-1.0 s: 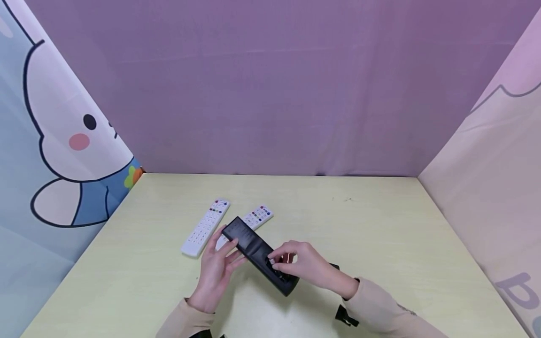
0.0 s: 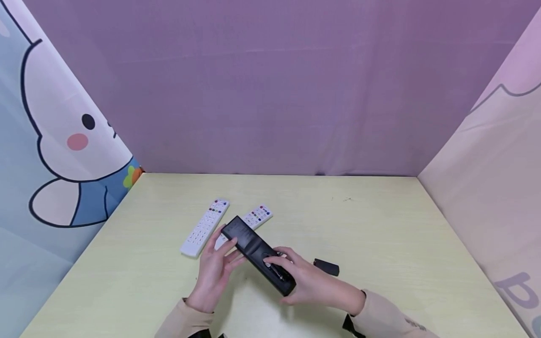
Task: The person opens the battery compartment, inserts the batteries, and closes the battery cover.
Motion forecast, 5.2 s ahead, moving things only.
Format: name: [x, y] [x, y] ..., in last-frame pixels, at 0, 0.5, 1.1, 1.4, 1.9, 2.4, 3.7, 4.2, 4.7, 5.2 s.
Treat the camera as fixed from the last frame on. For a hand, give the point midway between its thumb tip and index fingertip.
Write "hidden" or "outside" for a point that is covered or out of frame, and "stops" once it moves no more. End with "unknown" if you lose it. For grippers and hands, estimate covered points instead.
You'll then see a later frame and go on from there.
black remote control: [258, 254] [258, 255] [259, 256] [258, 256] [255, 255] [250, 258] [240, 259] stops
small dark battery: [276, 271] [278, 273] [279, 276] [278, 276] [271, 274] [265, 273] [255, 273] stops
left hand: [227, 233] [230, 233] [230, 234] [227, 234] [223, 236] [216, 237] [206, 240] stops
right hand: [272, 281] [273, 282] [274, 285] [272, 286] [267, 280] [272, 262] [278, 254] stops

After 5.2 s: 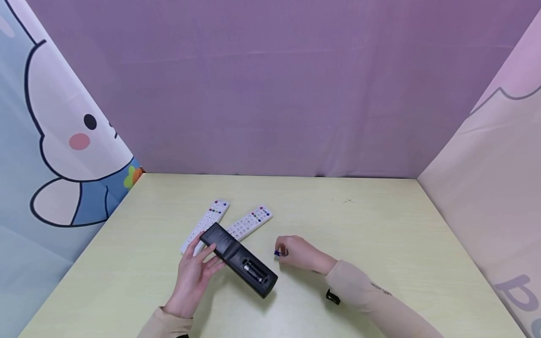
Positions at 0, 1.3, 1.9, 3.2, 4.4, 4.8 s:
black remote control: [239, 259] [242, 257] [243, 256] [248, 253] [252, 252] [253, 253]
small dark battery: [254, 273] [256, 270] [259, 268] [262, 264] [268, 267] [269, 267]
small dark battery: [280, 253] [280, 252] [273, 264] [268, 264] [272, 264] [273, 263]
left hand: [205, 241] [206, 239] [209, 238] [212, 236] [219, 234] [221, 234]
right hand: [275, 257] [278, 252] [274, 268] [270, 270] [274, 267] [275, 269]

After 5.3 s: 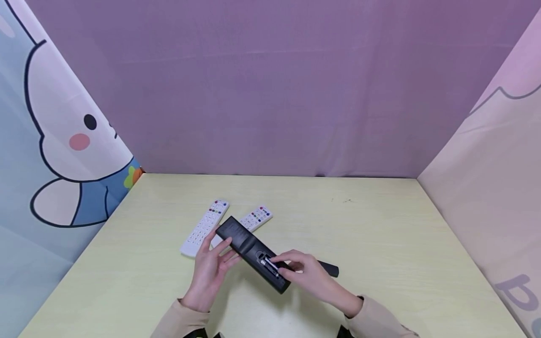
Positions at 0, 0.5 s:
right hand: [273, 266] [287, 259]

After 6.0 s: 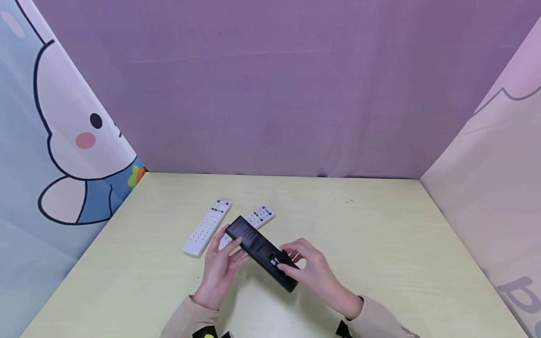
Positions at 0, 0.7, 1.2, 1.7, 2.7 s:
black remote control: [261, 252] [264, 255] [268, 258] [268, 259] [270, 261]
black battery cover: [287, 263] [285, 268] [286, 274] [286, 275] [288, 279]

